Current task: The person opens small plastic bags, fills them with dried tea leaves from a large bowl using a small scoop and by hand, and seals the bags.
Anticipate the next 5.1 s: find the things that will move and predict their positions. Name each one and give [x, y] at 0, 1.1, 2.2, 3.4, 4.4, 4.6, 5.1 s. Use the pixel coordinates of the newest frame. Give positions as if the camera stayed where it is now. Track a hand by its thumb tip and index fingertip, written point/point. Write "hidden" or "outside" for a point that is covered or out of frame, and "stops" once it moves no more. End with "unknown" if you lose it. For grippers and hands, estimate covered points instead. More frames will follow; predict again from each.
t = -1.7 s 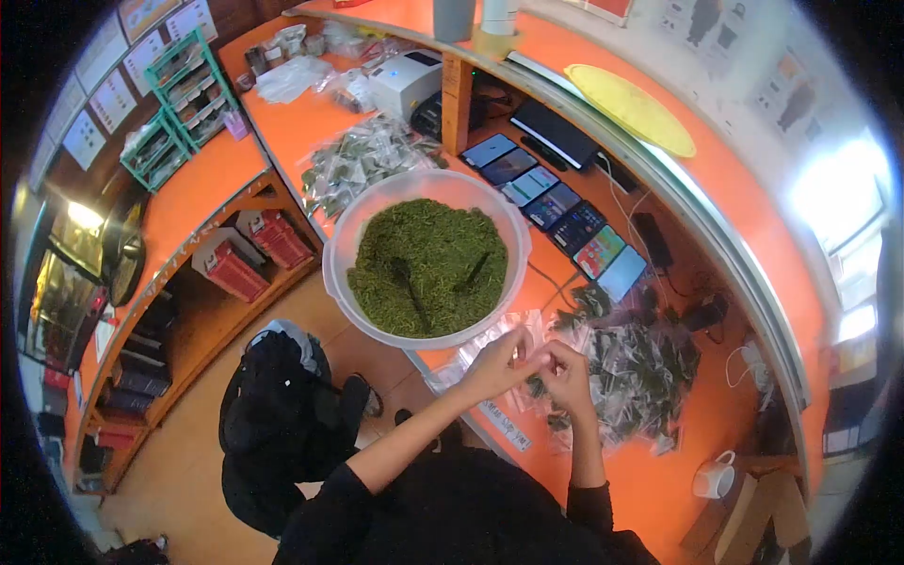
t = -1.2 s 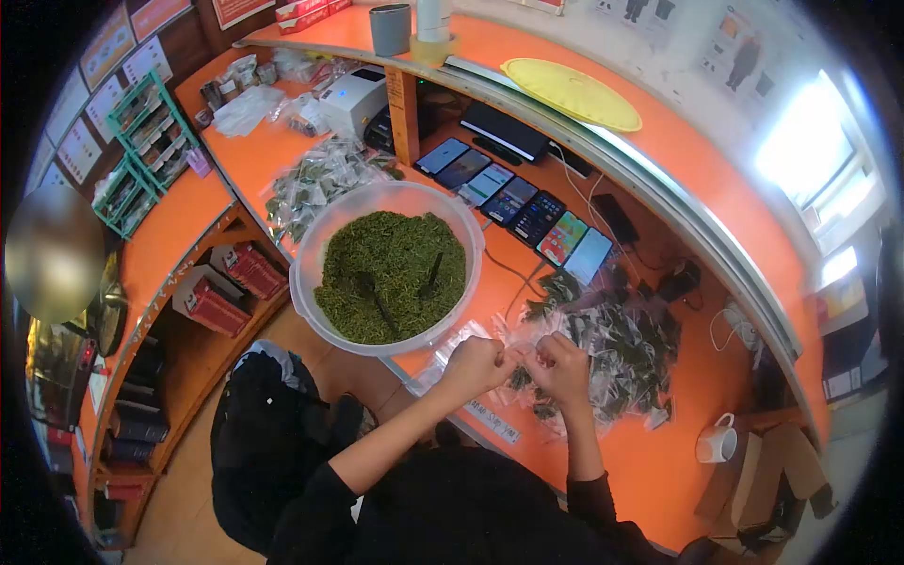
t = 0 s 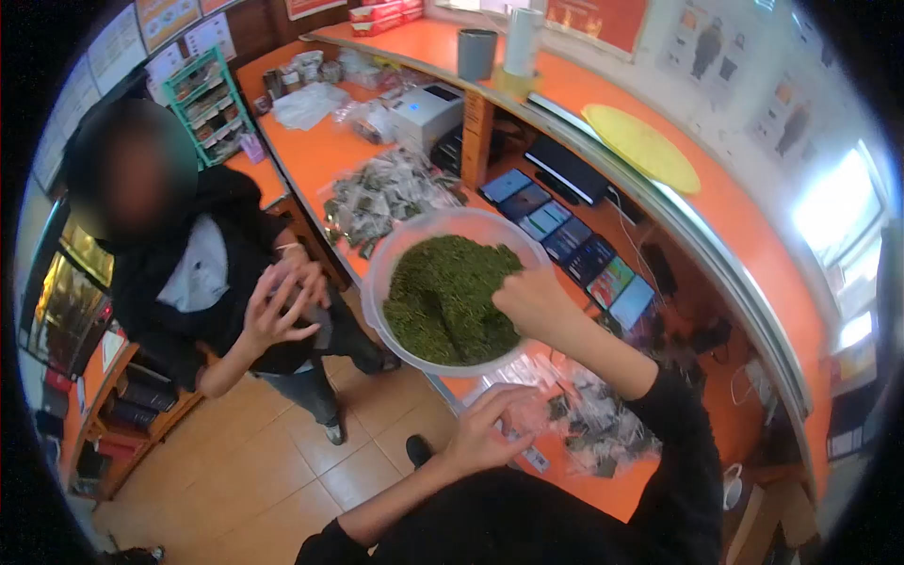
small black scoop: [497, 304] [545, 248] hidden [531, 305] stops
small clear plastic bag: [521, 415] [504, 297] [492, 296] [525, 335] hidden hidden hidden
small clear plastic bag: hidden hidden hidden hidden [536, 399] [549, 420] [557, 423]
left hand: [534, 433]/[534, 390] [522, 313]/[498, 267] [507, 302]/[477, 274] [491, 314]/[490, 314] [530, 402]/[530, 390] [549, 403]/[552, 397] [559, 420]/[553, 425]
right hand: [509, 306]/[508, 301] [580, 220]/[579, 224] [500, 306]/[499, 281] [580, 332]/[592, 320] [552, 393]/[556, 387] [554, 420]/[557, 417] [559, 430]/[559, 426]

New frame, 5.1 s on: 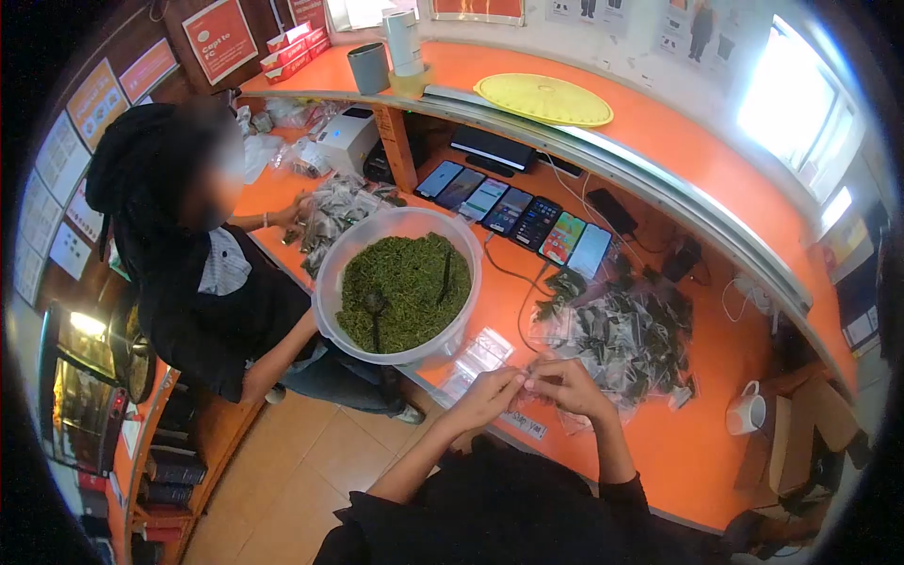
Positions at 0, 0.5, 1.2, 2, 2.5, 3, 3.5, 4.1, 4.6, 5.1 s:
small black scoop: [445, 280] [445, 280] [439, 270] [435, 262] [440, 246] [420, 230] hidden hidden hidden [446, 278]
small clear plastic bag: [527, 384] [545, 352] [382, 312] [351, 323] [390, 296] [393, 286] [392, 265] [413, 283] [427, 285] hidden
left hand: [526, 380]/[525, 388] [541, 374]/[527, 326] [406, 322]/[368, 282] [368, 330]/[356, 320] [407, 306]/[372, 248] [412, 288]/[373, 236] [415, 268]/[373, 236] [394, 274]/[390, 273] [409, 283]/[406, 280] [420, 294]/[421, 274]
right hand: [529, 391]/[530, 388] [561, 348]/[561, 341] [421, 270]/[421, 255] [447, 269]/[444, 272] [464, 227]/[459, 230] [466, 242]/[452, 227] [414, 282]/[401, 249] [426, 265]/[428, 260] [444, 271]/[448, 263] [544, 298]/[554, 284]

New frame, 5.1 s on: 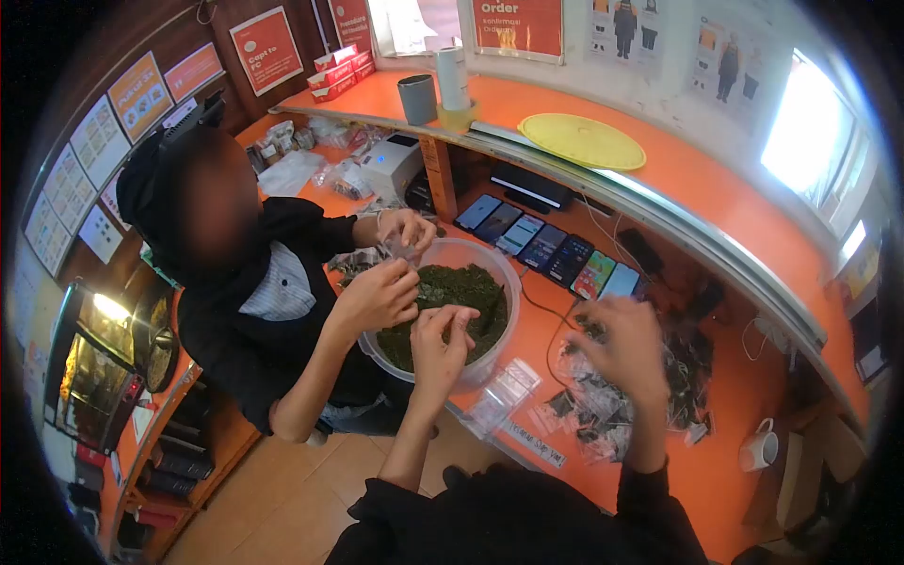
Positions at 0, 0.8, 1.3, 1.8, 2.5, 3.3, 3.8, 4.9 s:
small black scoop: [494, 307] [494, 307] [494, 307] [494, 307] [494, 307] [467, 301] [480, 278] hidden
small clear plastic bag: hidden [537, 359] [552, 360] [539, 347] [473, 326] [382, 331] [415, 308] [423, 309]
left hand: [462, 322]/[465, 303] [504, 344]/[498, 311] [542, 349]/[535, 350] [524, 353]/[513, 354] [488, 354]/[465, 299] [403, 336]/[372, 302] [429, 322]/[405, 288] [447, 310]/[422, 286]
right hand: [577, 332]/[586, 319] [546, 361]/[550, 357] [542, 369]/[547, 366] [562, 343]/[567, 349] [486, 317]/[486, 310] [477, 302]/[477, 302] [497, 268]/[499, 272] [475, 319]/[464, 286]

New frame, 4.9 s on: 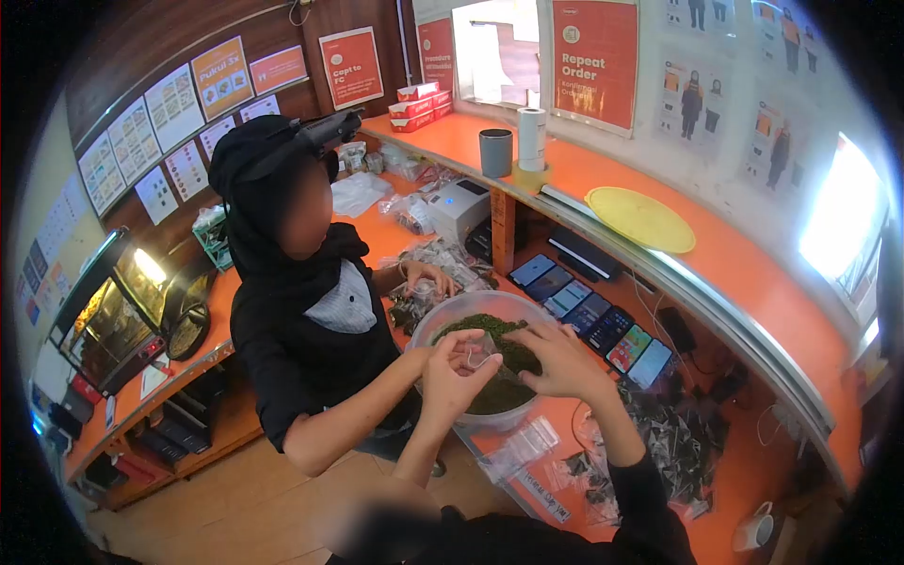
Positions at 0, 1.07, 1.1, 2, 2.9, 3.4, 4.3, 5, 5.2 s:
small clear plastic bag: [477, 353] [537, 392] [539, 394] hidden hidden hidden hidden hidden hidden
small clear plastic bag: hidden hidden hidden [537, 433] [590, 431] [586, 436] [590, 402] [459, 331] [458, 332]
left hand: [499, 358]/[480, 332] [520, 378]/[518, 380] [522, 378]/[521, 380] [537, 435]/[528, 460] [588, 436]/[581, 423] [580, 446]/[565, 453] [577, 431]/[590, 383] [477, 332]/[455, 312] [475, 332]/[459, 326]
right hand: [521, 370]/[517, 339] [534, 384]/[538, 380] [540, 384]/[545, 381] [550, 427]/[556, 425] [582, 445]/[584, 445] [593, 444]/[598, 447] [590, 400]/[590, 399] [542, 364]/[535, 354] [524, 364]/[516, 359]

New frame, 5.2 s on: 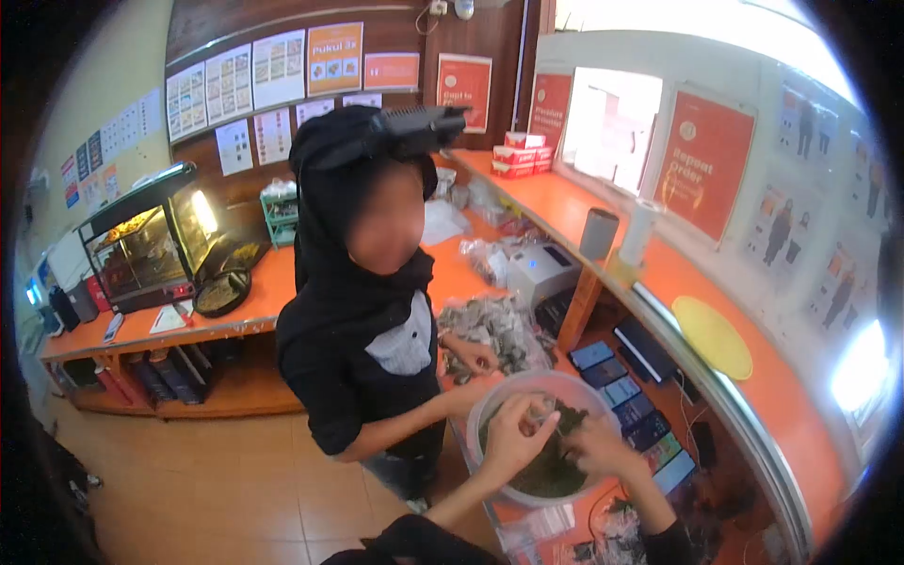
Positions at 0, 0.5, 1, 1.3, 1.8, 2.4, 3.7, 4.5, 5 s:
small black scoop: [569, 451] [599, 433] [607, 427] [613, 421] [614, 436] [613, 456] stops
small clear plastic bag: [537, 412] [536, 422] [558, 453] [570, 447] [587, 431] [605, 485] hidden hidden hidden
small clear plastic bag: hidden hidden hidden hidden hidden hidden [556, 517] [611, 530] [621, 533]
left hand: [554, 417]/[539, 407] [551, 437]/[539, 421] [560, 465]/[556, 432] [575, 455]/[569, 419] [595, 447]/[574, 413] [596, 468]/[597, 468] [549, 505]/[560, 509] [598, 527]/[606, 518] [615, 542]/[614, 535]
right hand: [579, 454]/[573, 447] [609, 430]/[608, 432] [631, 424]/[630, 418] [642, 431]/[645, 421] [588, 446]/[600, 424] [617, 477]/[626, 474] [572, 508]/[574, 509] [616, 535]/[619, 534] [618, 544]/[621, 546]

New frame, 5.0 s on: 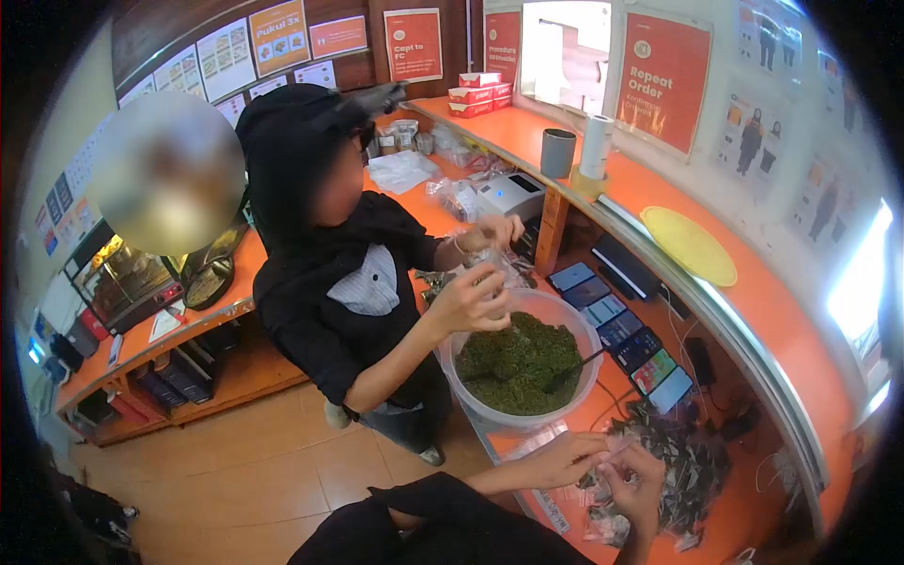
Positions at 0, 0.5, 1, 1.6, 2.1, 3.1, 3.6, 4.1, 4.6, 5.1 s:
small black scoop: [573, 369] [573, 369] [554, 363] [538, 359] [564, 350] hidden hidden hidden hidden hidden
small clear plastic bag: [612, 451] [603, 417] [533, 370] [483, 359] [494, 353] [521, 353] [548, 361] [551, 369] [627, 359] hidden
left hand: [606, 461]/[605, 454] [591, 437]/[592, 385] [541, 383]/[535, 340] [498, 372]/[485, 339] [508, 369]/[495, 331] [543, 364]/[516, 334] [530, 352]/[529, 347] [545, 360]/[546, 359] [548, 358]/[552, 352] [561, 371]/[544, 381]
right hand: [610, 464]/[614, 465] [620, 420]/[622, 415] [558, 362]/[561, 353] [551, 359]/[544, 354] [574, 345]/[574, 346] [540, 365]/[547, 347] [556, 348]/[561, 344] [555, 363]/[562, 358] [650, 371]/[658, 367] [574, 430]/[580, 424]

